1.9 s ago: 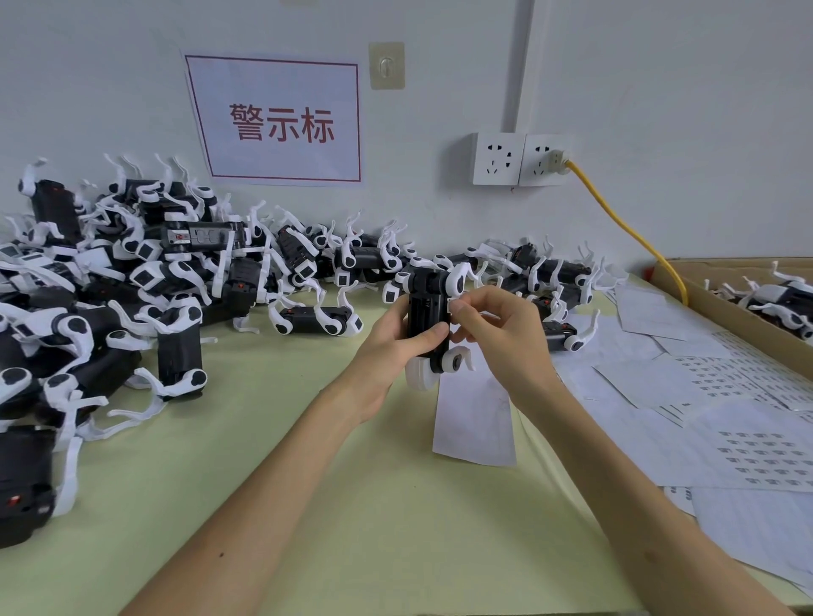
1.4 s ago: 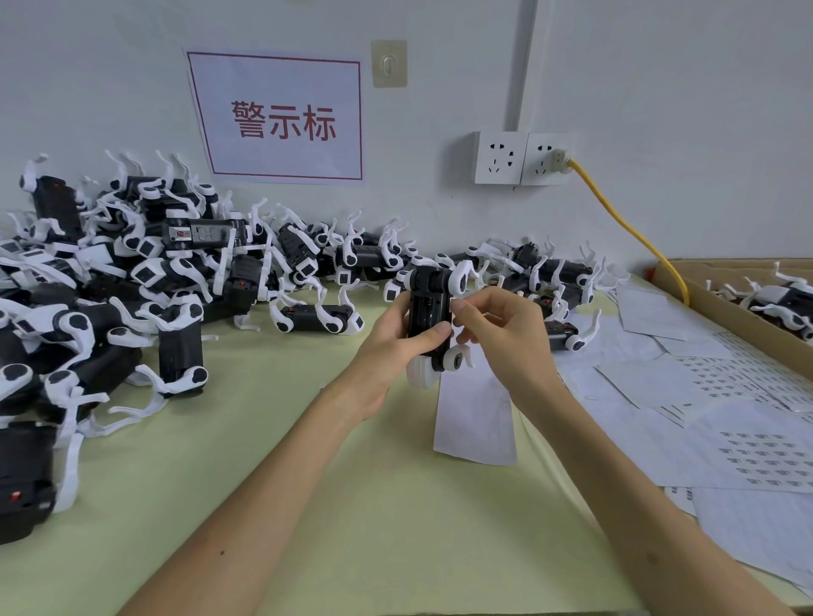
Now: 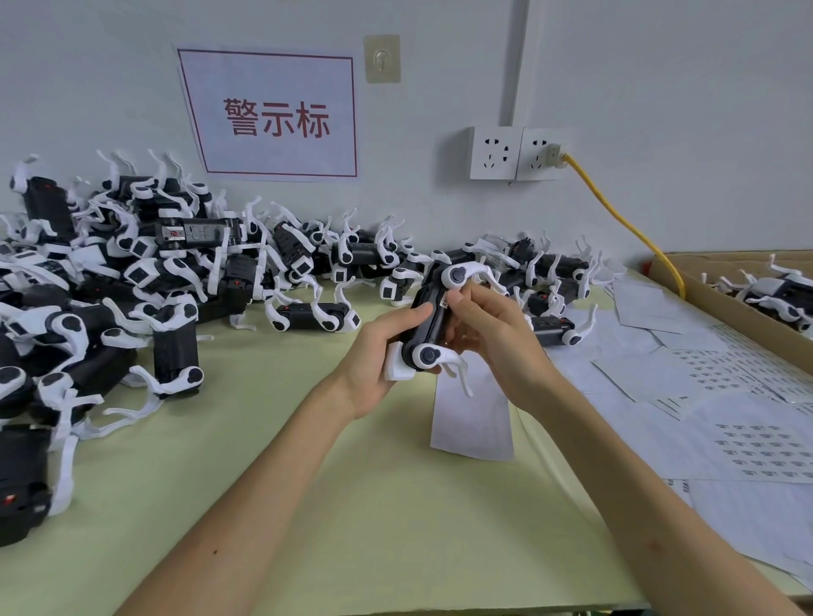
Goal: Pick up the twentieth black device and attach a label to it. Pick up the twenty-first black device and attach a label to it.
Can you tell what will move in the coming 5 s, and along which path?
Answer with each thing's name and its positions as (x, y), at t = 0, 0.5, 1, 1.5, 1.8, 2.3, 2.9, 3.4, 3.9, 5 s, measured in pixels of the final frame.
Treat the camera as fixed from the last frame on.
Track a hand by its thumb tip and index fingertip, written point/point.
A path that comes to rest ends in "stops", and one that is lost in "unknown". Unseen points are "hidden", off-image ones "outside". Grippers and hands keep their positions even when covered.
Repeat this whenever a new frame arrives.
black device with white legs: (429, 318) (429, 319) (428, 319) (414, 315) (428, 344) (426, 305) (756, 194) hidden hidden hidden
black device with white legs: (313, 315) (313, 315) (313, 315) (313, 315) (313, 315) (314, 314) (331, 318) (390, 318) (422, 315) (460, 326)
small sticker label: (443, 301) (444, 300) (436, 299) (428, 297) (447, 332) hidden hidden hidden hidden hidden
left hand: (432, 305)/(461, 311) (434, 306)/(463, 317) (432, 306)/(461, 318) (427, 305)/(441, 317) (435, 309)/(452, 347) (325, 313)/(326, 301) (355, 326)/(355, 324) (367, 295)/(368, 300) (381, 288)/(392, 288) (450, 333)/(446, 311)
right hand: (445, 295)/(459, 326) (439, 305)/(455, 328) (440, 298)/(453, 331) (469, 307)/(456, 281) (459, 338)/(430, 290) (448, 317)/(450, 312) (637, 266)/(596, 258) (467, 315)/(456, 306) (431, 323)/(429, 286) (463, 287)/(459, 311)

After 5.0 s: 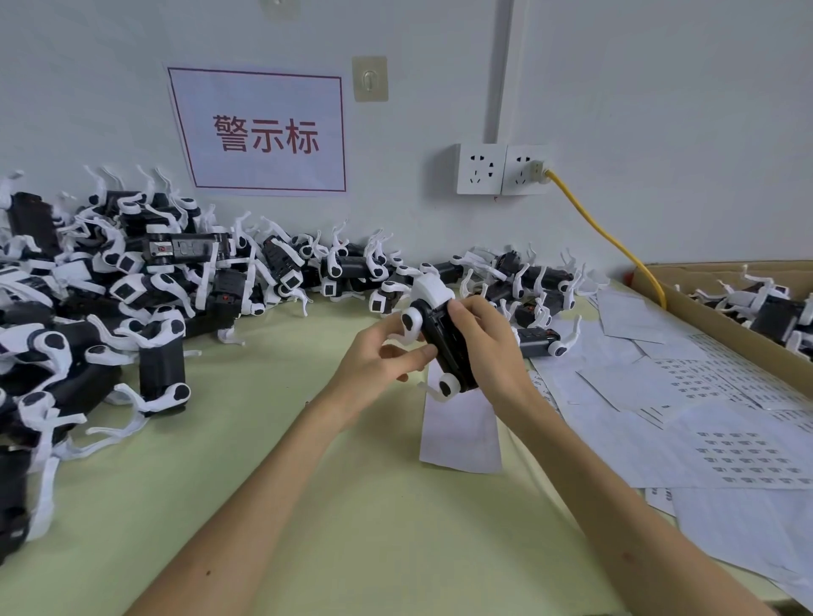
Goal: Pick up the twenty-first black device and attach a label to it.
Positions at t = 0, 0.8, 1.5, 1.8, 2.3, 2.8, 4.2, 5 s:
black device with white legs: (446, 340) (407, 325) (351, 323) (353, 325) (355, 331) (342, 328) (345, 315) (389, 338)
white label sheet: (460, 422) (460, 422) (459, 405) (463, 407) (442, 449) (429, 454) (442, 292) (432, 341)
left hand: (437, 346)/(433, 324) (407, 307)/(437, 335) (376, 302)/(380, 343) (380, 308)/(362, 362) (383, 313)/(373, 361) (363, 307)/(369, 346) (375, 299)/(378, 298) (422, 342)/(433, 317)
right hand: (450, 301)/(446, 324) (452, 318)/(425, 309) (444, 378)/(470, 334) (428, 399)/(458, 341) (404, 405)/(432, 362) (438, 379)/(434, 373) (463, 321)/(479, 292) (442, 325)/(434, 313)

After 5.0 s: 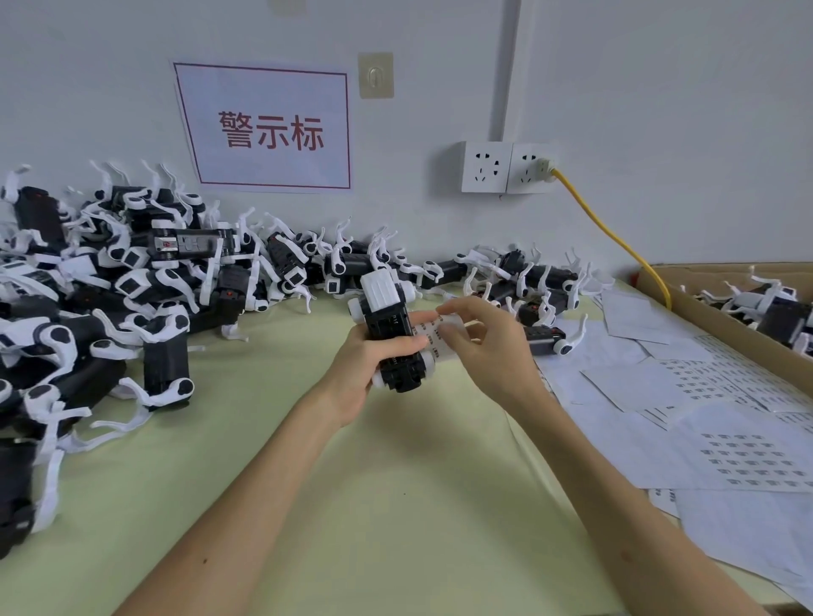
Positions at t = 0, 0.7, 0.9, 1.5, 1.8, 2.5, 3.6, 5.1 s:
black device with white legs: (393, 335) (386, 333) (387, 334) (387, 331) (385, 328) (384, 329) (348, 322) (419, 290)
white label sheet: (438, 338) (434, 342) (435, 343) (434, 344) (433, 341) (432, 344) (397, 346) (333, 317)
left hand: (425, 340)/(437, 315) (415, 332)/(425, 306) (416, 332)/(427, 309) (415, 328)/(429, 308) (413, 324)/(429, 306) (410, 324)/(427, 310) (372, 310)/(368, 315) (441, 330)/(438, 314)
right hand: (446, 323)/(438, 311) (439, 332)/(436, 318) (437, 334)/(435, 323) (444, 334)/(441, 329) (447, 328)/(438, 321) (445, 332)/(438, 330) (443, 326)/(439, 298) (450, 295)/(510, 249)

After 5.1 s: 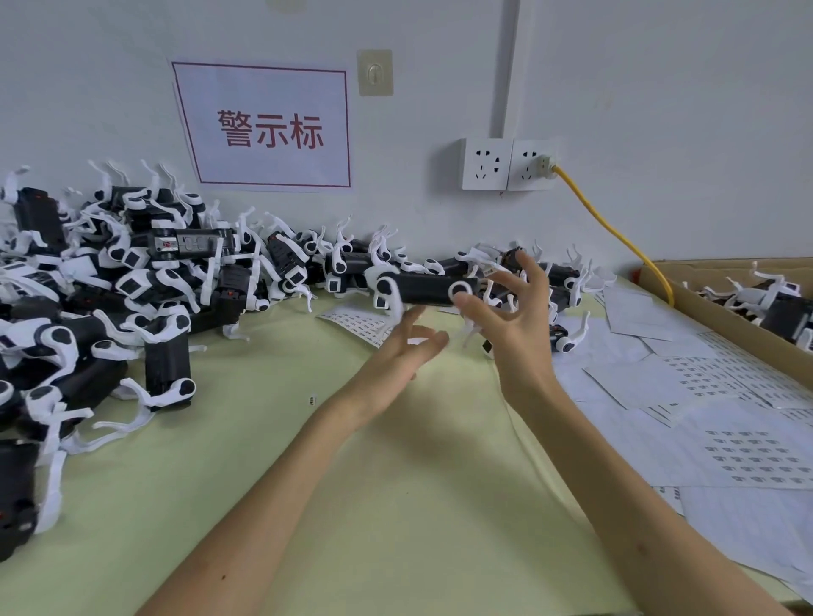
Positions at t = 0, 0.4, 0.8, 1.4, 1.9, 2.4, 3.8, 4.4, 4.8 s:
black device with white legs: (420, 288) (437, 323) (421, 348) (383, 340) (383, 344) (386, 344) (406, 340) stops
left hand: (443, 328)/(439, 312) (385, 294)/(425, 323) (426, 315)/(434, 325) (412, 325)/(394, 303) (410, 333)/(395, 314) (417, 337)/(405, 317) (388, 296)/(408, 285) (402, 298)/(412, 279) (405, 301)/(413, 280)
right hand: (452, 292)/(512, 246) (481, 296)/(486, 258) (461, 302)/(478, 261) (445, 323)/(441, 280) (435, 331)/(431, 288) (429, 323)/(427, 331) stops

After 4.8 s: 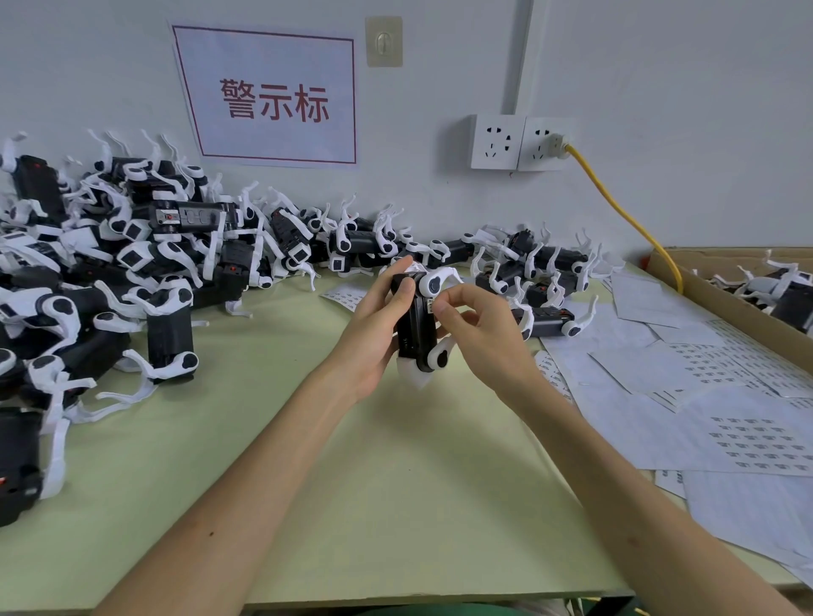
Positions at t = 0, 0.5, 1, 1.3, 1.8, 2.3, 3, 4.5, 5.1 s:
left hand: (411, 279)/(419, 258) (414, 281)/(419, 258) (413, 282)/(417, 258) (414, 282)/(416, 258) (416, 284)/(416, 257) (417, 285)/(417, 260) (403, 274)/(427, 264) (414, 275)/(452, 288) (414, 271)/(446, 310)
right hand: (437, 302)/(433, 313) (439, 302)/(435, 313) (438, 303)/(435, 313) (439, 303)/(436, 312) (440, 302)/(438, 310) (441, 306)/(440, 315) (429, 298)/(430, 303) (434, 307)/(447, 324) (444, 313)/(461, 305)

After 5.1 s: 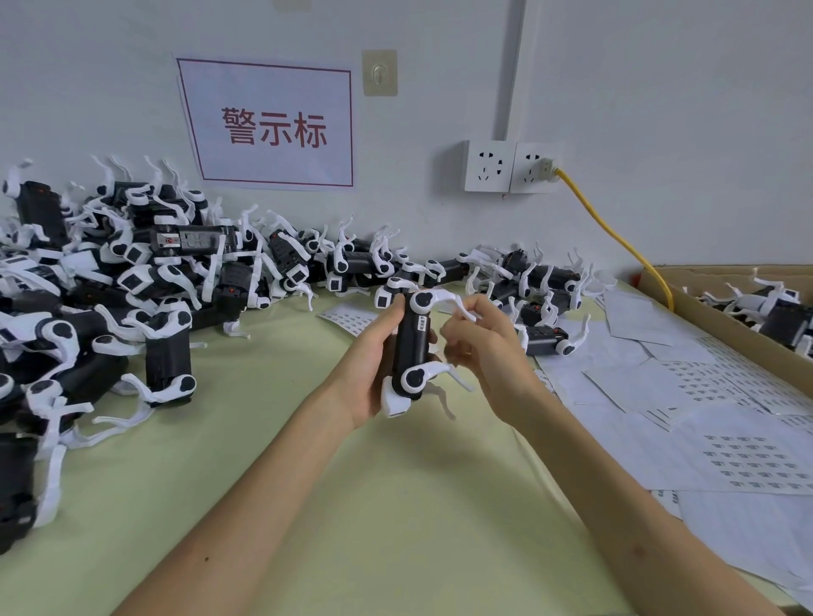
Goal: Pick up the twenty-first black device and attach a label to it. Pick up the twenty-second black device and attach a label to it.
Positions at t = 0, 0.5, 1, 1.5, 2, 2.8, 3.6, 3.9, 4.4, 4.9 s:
black device with white legs: (412, 345) (409, 364) (568, 243) (802, 278) hidden hidden hidden hidden hidden hidden
black device with white legs: (544, 340) (544, 340) (544, 340) (544, 340) (512, 341) (454, 331) (459, 334) (483, 323) (463, 333) (400, 316)
small sticker label: (422, 323) (430, 351) hidden hidden hidden hidden hidden hidden hidden hidden
left hand: (409, 293)/(441, 331) (433, 318)/(444, 349) (388, 327)/(400, 331) (380, 325)/(392, 327) (376, 327)/(388, 329) (440, 336)/(460, 350) (448, 343)/(450, 333) (445, 337)/(467, 348) (456, 331)/(473, 358) (404, 296)/(424, 306)
right hand: (440, 335)/(456, 327) (440, 328)/(420, 341) (599, 266)/(554, 274) (554, 294)/(543, 288) (518, 332)/(523, 336) (482, 319)/(475, 312) (441, 312)/(468, 300) (479, 284)/(497, 282) (464, 299)/(464, 269) (431, 333)/(410, 303)

